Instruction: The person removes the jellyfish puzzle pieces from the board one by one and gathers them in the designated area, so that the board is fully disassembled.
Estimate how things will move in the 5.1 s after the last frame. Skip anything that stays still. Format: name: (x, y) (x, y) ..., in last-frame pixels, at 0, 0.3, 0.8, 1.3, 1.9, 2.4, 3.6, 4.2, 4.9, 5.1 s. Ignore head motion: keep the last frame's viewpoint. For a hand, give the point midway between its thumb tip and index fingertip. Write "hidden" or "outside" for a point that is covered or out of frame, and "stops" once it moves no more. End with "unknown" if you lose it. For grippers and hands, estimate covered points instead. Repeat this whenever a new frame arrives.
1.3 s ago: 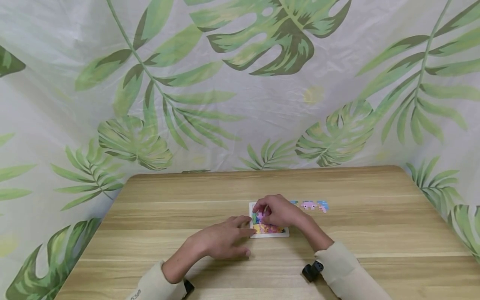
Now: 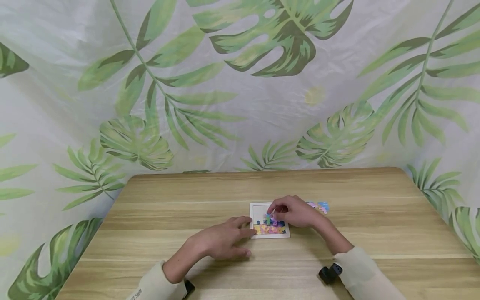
green and purple puzzle piece: (271, 219) (275, 220) (289, 220) (299, 219) (298, 220) (298, 220) hidden hidden hidden hidden
right hand: (262, 214) (267, 216) (279, 214) (288, 214) (288, 216) (288, 215) (273, 214) (263, 214) stops

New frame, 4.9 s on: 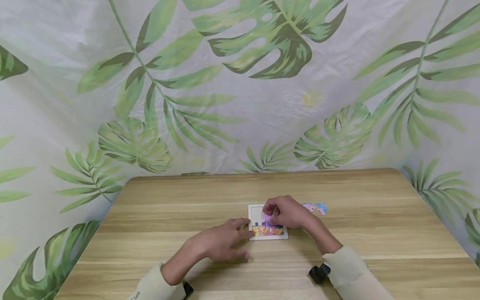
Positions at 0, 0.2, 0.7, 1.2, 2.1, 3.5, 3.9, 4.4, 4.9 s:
pink and purple puzzle piece: (268, 220) (268, 220) (267, 218) (267, 218) (271, 217) (308, 222) (314, 221) (312, 220) (310, 221)
right hand: (259, 217) (259, 217) (259, 216) (258, 215) (264, 212) (298, 216) (304, 216) (301, 215) (299, 214)

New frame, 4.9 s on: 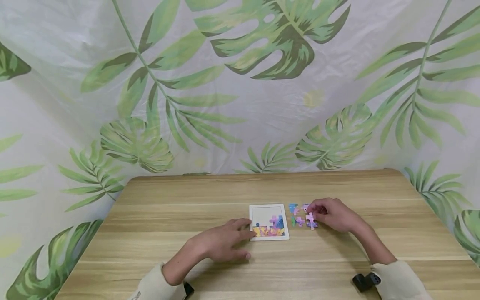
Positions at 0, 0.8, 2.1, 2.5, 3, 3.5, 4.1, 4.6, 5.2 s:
right hand: (300, 214) (303, 218) (286, 215) (281, 215) (278, 215) (277, 216) (276, 216) (270, 217) (270, 217)

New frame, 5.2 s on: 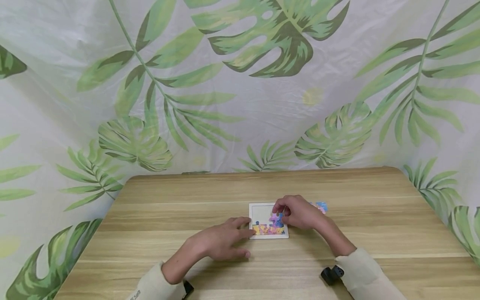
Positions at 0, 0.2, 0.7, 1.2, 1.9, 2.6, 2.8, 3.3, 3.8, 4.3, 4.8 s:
pink and blue puzzle piece: (277, 220) (277, 219) (287, 216) (315, 215) (323, 219) stops
right hand: (269, 216) (268, 213) (278, 210) (304, 210) (312, 214) (312, 215) (312, 215) (312, 218) (313, 216) (303, 212) (289, 212)

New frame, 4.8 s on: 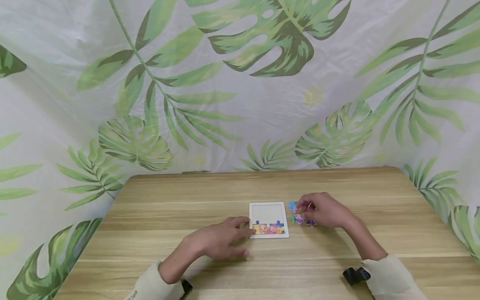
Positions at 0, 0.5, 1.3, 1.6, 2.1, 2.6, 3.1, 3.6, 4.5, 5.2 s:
right hand: (290, 212) (283, 212) (260, 217) (257, 220) (252, 226) (252, 225) (253, 225) (252, 225) (251, 224) (258, 221)

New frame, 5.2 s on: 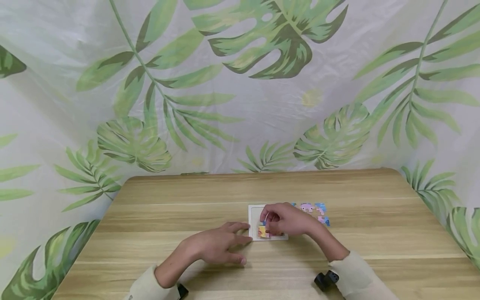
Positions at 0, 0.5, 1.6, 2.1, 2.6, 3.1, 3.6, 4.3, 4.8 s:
yellow corner puzzle piece: (263, 231) (279, 231) (298, 236) (298, 235) (297, 236) (298, 238) (298, 238) (298, 238) hidden
right hand: (257, 223) (270, 224) (288, 229) (288, 229) (288, 230) (284, 226) (269, 224) (258, 228) (259, 228)

